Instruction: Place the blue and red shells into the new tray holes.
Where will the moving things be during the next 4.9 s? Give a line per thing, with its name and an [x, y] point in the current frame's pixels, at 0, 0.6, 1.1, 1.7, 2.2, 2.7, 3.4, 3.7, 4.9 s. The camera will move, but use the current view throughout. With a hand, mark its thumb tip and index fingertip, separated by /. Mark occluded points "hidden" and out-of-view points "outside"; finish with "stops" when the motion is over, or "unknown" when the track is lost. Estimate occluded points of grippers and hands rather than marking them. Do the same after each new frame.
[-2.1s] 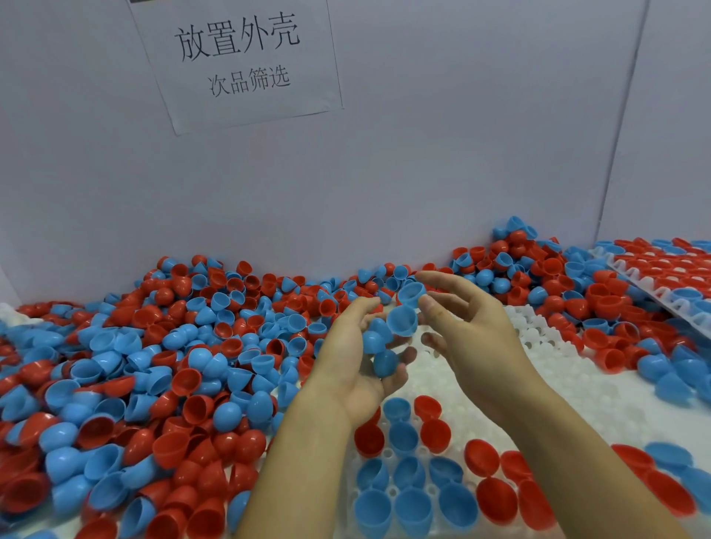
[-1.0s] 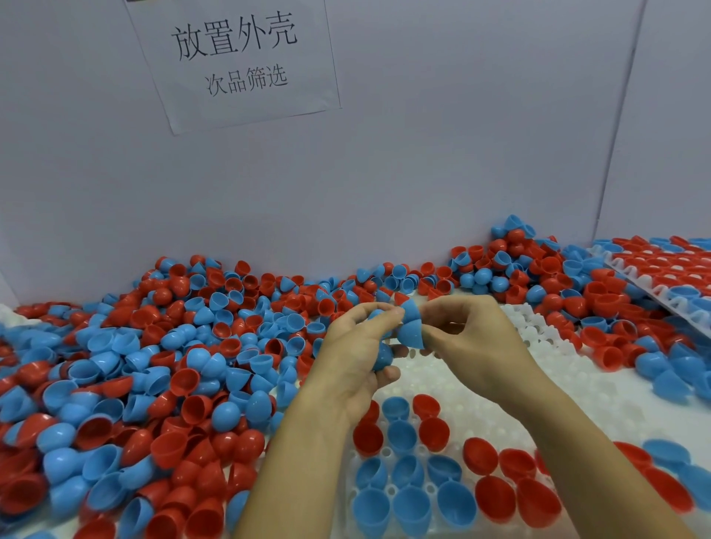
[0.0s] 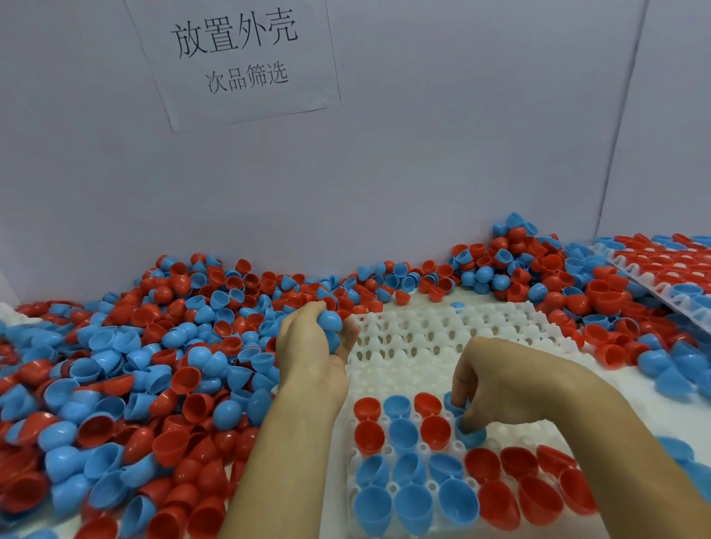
blue hinged shell: [329, 323] [385, 314] [411, 308] [424, 303] [423, 307] [418, 311] [412, 324] [395, 322] [494, 418]
blue half shell: [331, 341] [394, 345] [381, 339] [386, 319] [324, 343] [109, 157] hidden hidden hidden
left hand: [327, 302]/[328, 303] [411, 299]/[403, 300] [379, 289]/[403, 291] [411, 311]/[394, 300] [349, 336]/[336, 326] [286, 254]/[285, 264] [406, 328]/[408, 296] [406, 331]/[398, 304] [410, 324]/[422, 323]
right hand: [456, 423]/[447, 408] [387, 350]/[392, 320] [415, 313]/[414, 294] [423, 306]/[426, 287] [424, 310]/[423, 293] [420, 314]/[417, 298] [420, 317]/[417, 305] [409, 313]/[405, 320] [483, 416]/[473, 407]

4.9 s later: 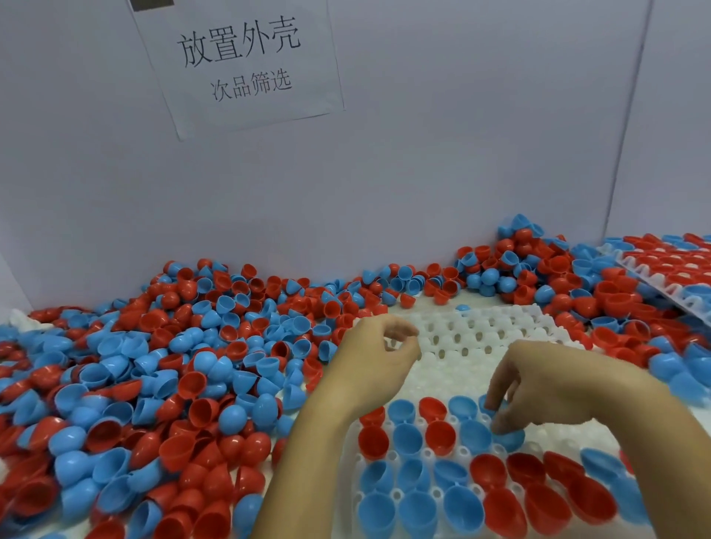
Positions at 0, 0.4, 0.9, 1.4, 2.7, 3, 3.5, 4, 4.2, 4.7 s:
handful of red and blue shells: hidden hidden hidden hidden [340, 282] [339, 291] [336, 310] [332, 331] [348, 331] [352, 327]
red hinged shell: hidden hidden hidden hidden [358, 297] [356, 303] [353, 316] [349, 334] [362, 328] [419, 317]
left hand: [414, 329]/[426, 328] [381, 290]/[377, 285] [365, 299]/[329, 282] [340, 303]/[324, 290] [334, 244]/[332, 257] unknown
right hand: [489, 422]/[479, 412] [465, 348]/[455, 350] [460, 330]/[447, 332] [453, 334]/[440, 336] [415, 324]/[413, 335] [357, 340]/[367, 341] [344, 344]/[348, 349] [361, 338]/[343, 322] [363, 334]/[364, 314] [417, 316]/[429, 276]

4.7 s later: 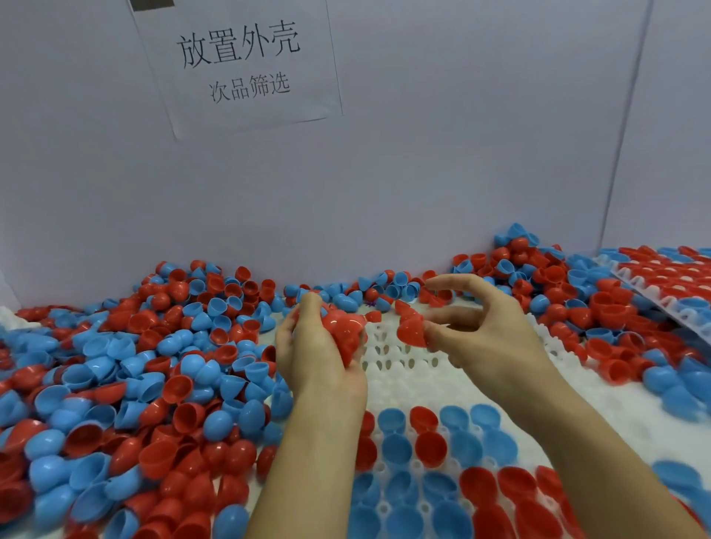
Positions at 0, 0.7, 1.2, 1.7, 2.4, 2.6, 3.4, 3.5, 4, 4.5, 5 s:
handful of red and blue shells: [343, 332] [359, 336] [359, 336] [368, 338] [365, 343] [369, 340] [425, 359] [419, 356] [425, 366] [419, 364] [398, 353]
red hinged shell: [410, 325] [527, 432] stops
red hinged shell: hidden hidden hidden hidden [404, 314] [418, 314] [443, 303] [435, 306] [451, 308] [447, 312] [546, 378]
left hand: [322, 292]/[316, 296] [343, 288]/[334, 297] [346, 289]/[337, 299] [357, 289]/[352, 297] [334, 298]/[366, 304] [335, 293]/[379, 304] [437, 310]/[445, 327] [434, 308]/[441, 324] [447, 315]/[445, 325] [440, 311]/[430, 323] [409, 302]/[405, 313]
right hand: [409, 322]/[422, 283] [535, 431]/[507, 428] [529, 423]/[510, 423] [405, 355]/[405, 317] [425, 287]/[414, 274] [437, 289]/[435, 281] [448, 287]/[441, 279] [440, 301]/[428, 288] [442, 299]/[440, 301] [438, 312]/[432, 303] [531, 381]/[527, 374]

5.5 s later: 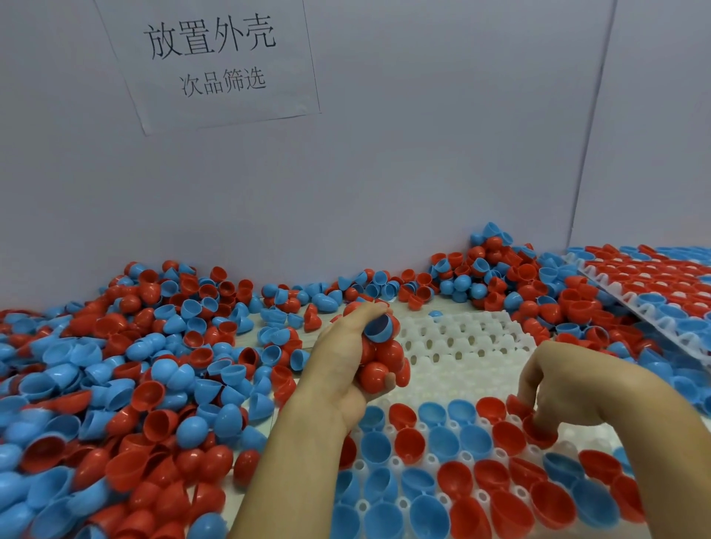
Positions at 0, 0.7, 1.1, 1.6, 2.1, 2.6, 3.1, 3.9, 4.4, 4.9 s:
handful of red and blue shells: [380, 353] [381, 349] [392, 354] [391, 353] [379, 340] [391, 350] [402, 355] stops
red hinged shell: hidden hidden hidden [381, 333] [358, 326] [373, 329] [380, 327] [409, 291] [415, 280] [404, 288]
left hand: [391, 302]/[385, 314] [389, 300]/[388, 311] [389, 280]/[401, 303] [384, 289]/[409, 310] [358, 293]/[405, 299] [367, 300]/[415, 307] [375, 301]/[419, 315] [377, 283]/[414, 307] [389, 278]/[422, 311] [409, 282]/[423, 301]
right hand: [529, 425]/[513, 414] [498, 358]/[496, 360] [392, 317]/[394, 307] [422, 315]/[402, 318] [399, 310]/[388, 300] [381, 343]/[371, 322] [374, 337]/[369, 320] [394, 301]/[401, 287] [404, 291]/[426, 252] [428, 294]/[410, 259]

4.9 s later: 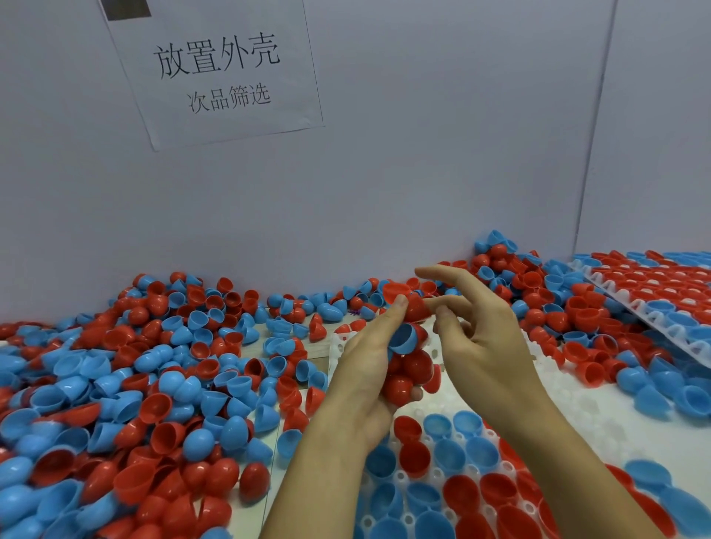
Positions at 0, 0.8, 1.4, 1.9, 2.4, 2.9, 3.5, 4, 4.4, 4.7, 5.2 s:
handful of red and blue shells: [409, 363] [400, 388] [408, 376] [396, 355] [382, 339] [368, 333] [401, 361] [397, 386] [386, 368] [382, 368] [379, 365]
red hinged shell: [407, 301] [430, 334] [468, 312] [573, 431] [568, 434] stops
red hinged shell: hidden hidden hidden [428, 369] [415, 342] [412, 336] [415, 312] [431, 342] [576, 387] [605, 418] [597, 431]
left hand: [413, 294]/[427, 312] [423, 319]/[446, 342] [428, 305]/[449, 327] [402, 295]/[427, 311] [383, 285]/[400, 292] [362, 288]/[379, 291] [422, 309]/[425, 318] [430, 334]/[440, 342] [411, 322]/[416, 324] [405, 319]/[410, 321] [401, 315]/[406, 319]
right hand: [432, 305]/[413, 271] [431, 337]/[421, 319] [467, 317]/[459, 295] [566, 431]/[548, 424] [561, 401]/[536, 397] [429, 321]/[418, 336] [427, 311]/[420, 321] [430, 341]/[410, 327] [571, 386]/[557, 378] [612, 411]/[590, 401] [594, 409]/[577, 402]

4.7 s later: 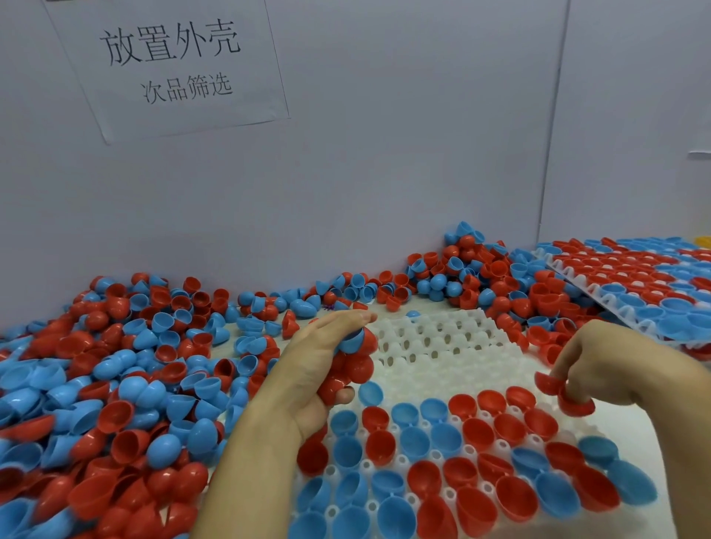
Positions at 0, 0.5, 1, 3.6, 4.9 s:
handful of red and blue shells: [351, 361] [348, 357] [344, 354] [314, 330] [320, 323]
red hinged shell: [563, 396] [557, 409] [559, 413] [551, 409] [551, 409]
red hinged shell: hidden hidden hidden [355, 306] [346, 320]
left hand: [373, 311]/[378, 313] [368, 307]/[374, 311] [361, 305]/[369, 309] [305, 296]/[314, 299] [341, 302]/[335, 303]
right hand: [570, 389]/[551, 381] [554, 388]/[539, 383] [546, 390]/[536, 391] [361, 290]/[354, 281] [350, 329]/[340, 309]

